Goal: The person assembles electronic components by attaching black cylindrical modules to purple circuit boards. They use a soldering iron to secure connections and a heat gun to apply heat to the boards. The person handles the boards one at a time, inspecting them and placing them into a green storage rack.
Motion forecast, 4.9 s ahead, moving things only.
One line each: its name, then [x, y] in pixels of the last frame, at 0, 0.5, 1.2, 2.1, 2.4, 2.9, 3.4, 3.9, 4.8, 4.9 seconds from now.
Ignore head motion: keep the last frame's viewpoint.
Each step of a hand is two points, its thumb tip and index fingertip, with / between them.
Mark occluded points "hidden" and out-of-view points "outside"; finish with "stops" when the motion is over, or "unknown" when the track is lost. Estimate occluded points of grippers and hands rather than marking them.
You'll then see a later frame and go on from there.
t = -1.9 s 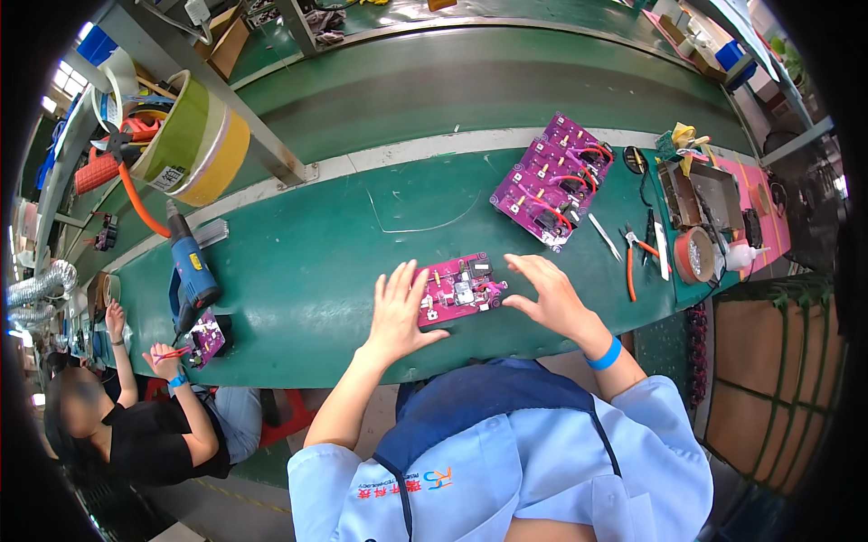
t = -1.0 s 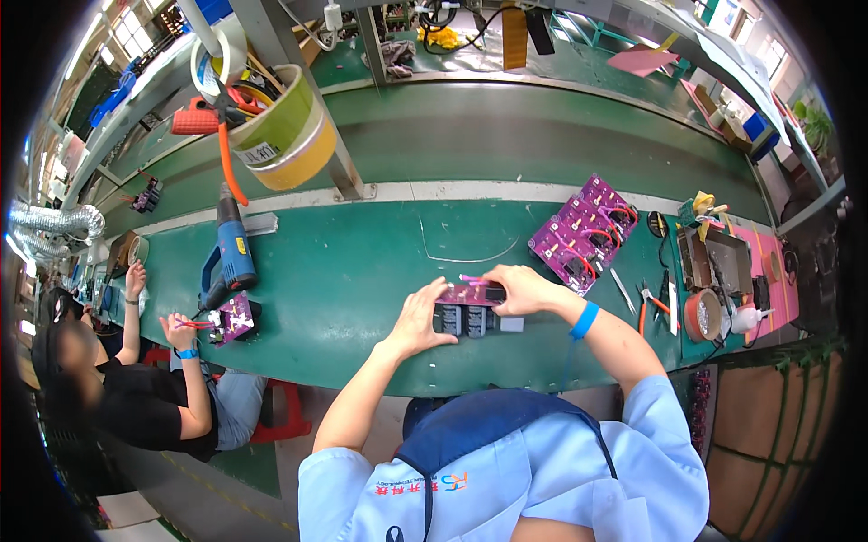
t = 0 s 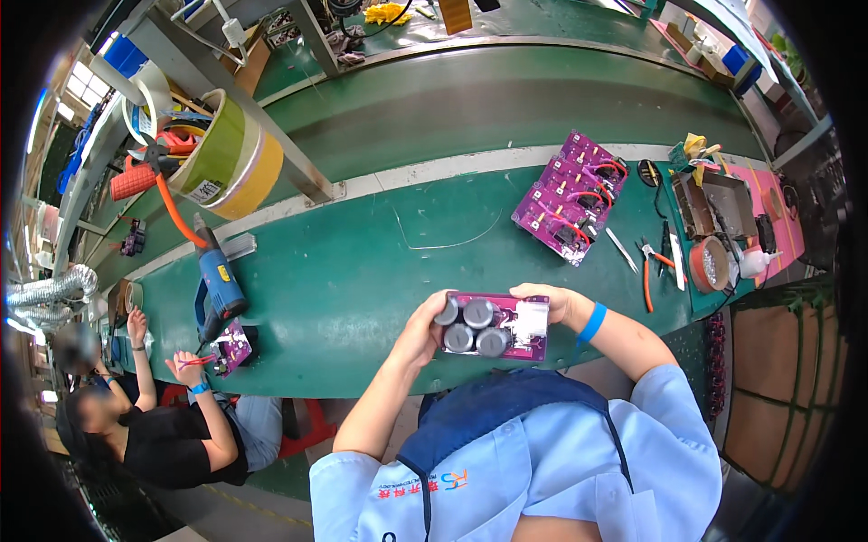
purple circuit board with black capacitors: [494, 327] [490, 314] [489, 315] [498, 283] [500, 291] [510, 293] [508, 296] [511, 302] [523, 303] [525, 304]
left hand: [442, 295]/[458, 292] [440, 277]/[474, 303] [442, 278]/[476, 303] [444, 307]/[452, 296] [488, 348]/[470, 270] [492, 332]/[485, 268] [487, 332]/[489, 268] [495, 337]/[487, 276] [494, 342]/[501, 286] [495, 342]/[503, 287]
right hand: [506, 290]/[495, 308] [519, 291]/[494, 317] [517, 297]/[490, 322] [555, 268]/[529, 254] [552, 270]/[519, 267] [556, 275]/[513, 278] [556, 278]/[510, 282] [560, 283]/[511, 290] [573, 287]/[523, 294] [577, 288]/[526, 293]

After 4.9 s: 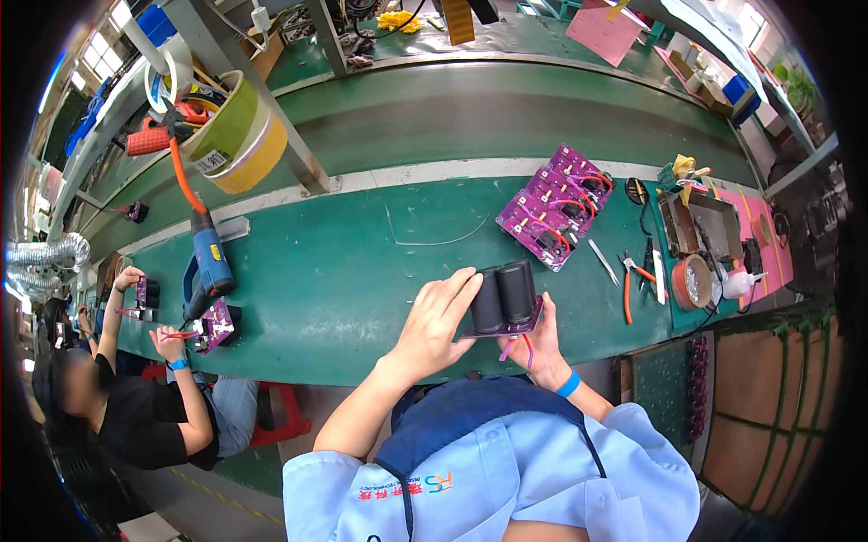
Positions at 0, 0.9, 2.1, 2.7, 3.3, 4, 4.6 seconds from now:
purple circuit board with black capacitors: [502, 301] [501, 305] [459, 256] [456, 248] [454, 263] stops
soldering iron: [708, 253] [708, 253] [712, 264] [716, 258] [584, 321] [573, 317] [570, 317]
left hand: [470, 335]/[479, 278] [473, 337]/[487, 286] [442, 273]/[459, 221] [445, 276]/[450, 217] [432, 287]/[450, 233] stops
right hand: [555, 291]/[504, 292] [549, 295]/[506, 292] [724, 278]/[714, 269] [725, 265]/[712, 252] [515, 342]/[526, 333] [507, 335]/[518, 335] [502, 336]/[512, 332]

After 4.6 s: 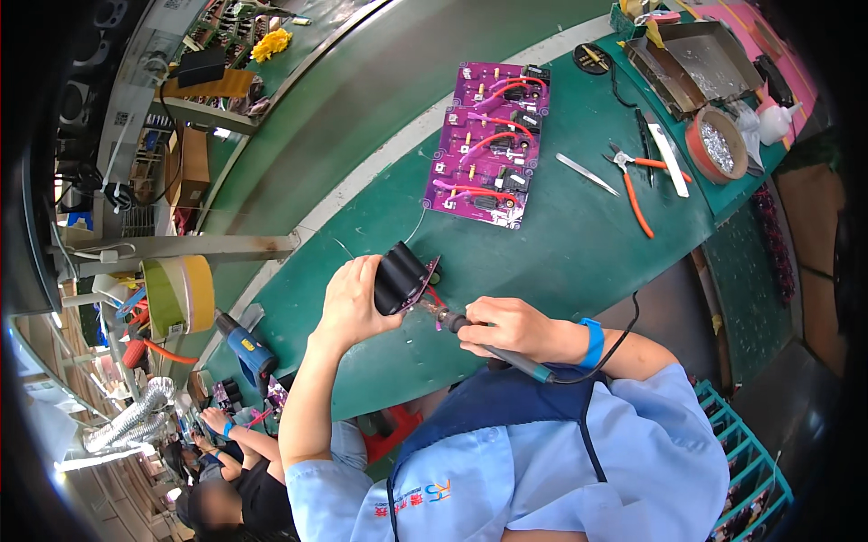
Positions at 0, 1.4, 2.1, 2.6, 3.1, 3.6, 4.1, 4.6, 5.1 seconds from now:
purple circuit board with black capacitors: [404, 280] [403, 276] [406, 280] [405, 280] [404, 279] [407, 282] [403, 284] [398, 281] [391, 268]
soldering iron: [490, 341] [506, 323] [482, 344] [463, 347] [499, 344] [523, 337] [471, 375] [443, 393] [414, 413]
left hand: [395, 309]/[380, 258] [392, 306]/[381, 250] [392, 310]/[384, 256] [397, 312]/[384, 257] [390, 306]/[384, 254] [396, 310]/[383, 256] [403, 311]/[383, 256] [389, 321]/[364, 264] [384, 297]/[362, 244]
right hand: [469, 343]/[474, 338] [491, 326]/[491, 314] [470, 343]/[474, 336] [473, 341]/[476, 337] [487, 348]/[489, 340] [542, 328]/[546, 317] [538, 329]/[539, 320] [530, 331]/[528, 323] [540, 313]/[541, 299]

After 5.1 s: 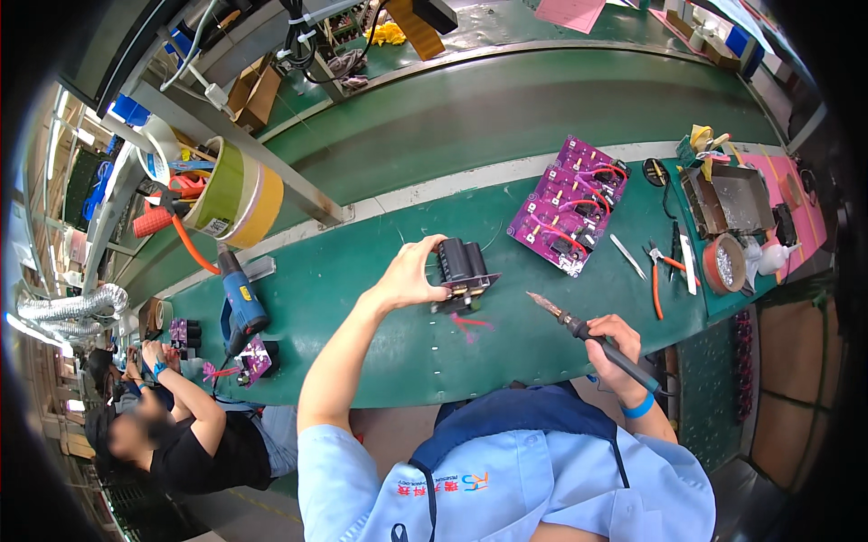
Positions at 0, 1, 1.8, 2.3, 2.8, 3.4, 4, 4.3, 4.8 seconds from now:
soldering iron: [598, 341] [542, 331] [535, 332] stops
left hand: [444, 294]/[443, 239] [461, 300]/[469, 250] unknown
right hand: [587, 343]/[594, 331] [523, 331]/[526, 319] [515, 331]/[517, 320] stops

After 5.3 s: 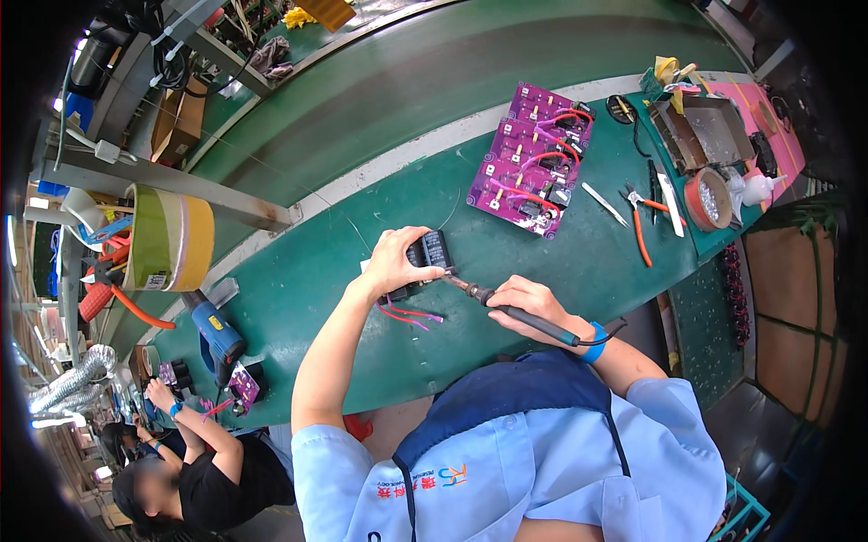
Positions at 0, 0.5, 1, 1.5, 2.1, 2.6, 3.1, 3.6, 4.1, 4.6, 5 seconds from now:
purple circuit board with black capacitors: [422, 260] [422, 263] [424, 265] [429, 277] [448, 295] [505, 285] stops
soldering iron: [514, 310] [571, 318] [729, 160] [716, 164] [715, 164] [719, 160] [673, 184] [566, 245] [558, 236] [557, 237] [596, 226]
thin solder wire: [452, 213] [452, 213] [452, 213] [452, 213] [452, 213] [452, 213] [402, 257] [408, 311] [410, 308] [408, 305] [403, 287]
left hand: [441, 275]/[426, 232] [438, 275]/[425, 232] [437, 276]/[425, 234] [439, 313]/[429, 246] [427, 267]/[424, 249] [439, 253]/[435, 255] [441, 225]/[436, 225] [462, 287]/[462, 281] [465, 284]/[466, 277] [461, 279]/[461, 273] [442, 260]/[445, 252]
right hand: [494, 315]/[492, 303] [557, 317]/[558, 305] [749, 173]/[730, 166] [736, 174]/[719, 168] [732, 176]/[719, 170] [739, 176]/[730, 169] [717, 190]/[683, 175] [563, 250]/[562, 239] [552, 242]/[550, 235] [552, 243]/[550, 236] [598, 221]/[595, 217]

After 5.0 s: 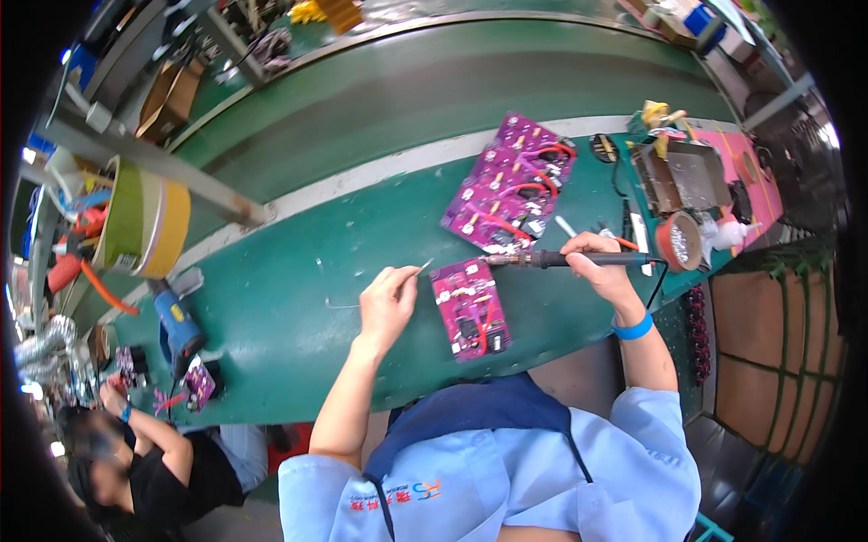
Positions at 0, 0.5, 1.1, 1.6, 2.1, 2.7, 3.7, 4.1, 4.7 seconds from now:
purple circuit board with black capacitors: [471, 309] [467, 299] [470, 296] [463, 267] [464, 270] [463, 280] stops
soldering iron: [567, 259] [712, 205] [692, 208] stops
thin solder wire: [369, 301] [361, 270] stops
purple circuit board with black capacitors: [201, 382] [201, 382] [201, 382] [201, 382] [208, 375] [198, 393] [406, 346] stops
left hand: [411, 278]/[414, 270] [483, 356]/[505, 337] [470, 321]/[490, 303] [433, 324]/[427, 285] [195, 390]/[185, 412] [163, 402]/[161, 400] [352, 343]/[353, 334] [329, 333]/[327, 323] [350, 317]/[348, 309]
right hand: [569, 255]/[566, 250] [729, 218]/[714, 211] [654, 202]/[645, 195] [472, 305]/[464, 274] [469, 294]/[448, 271] [455, 353]/[448, 349] [459, 370]/[461, 366] [450, 343]/[441, 332] [448, 332]/[438, 323]

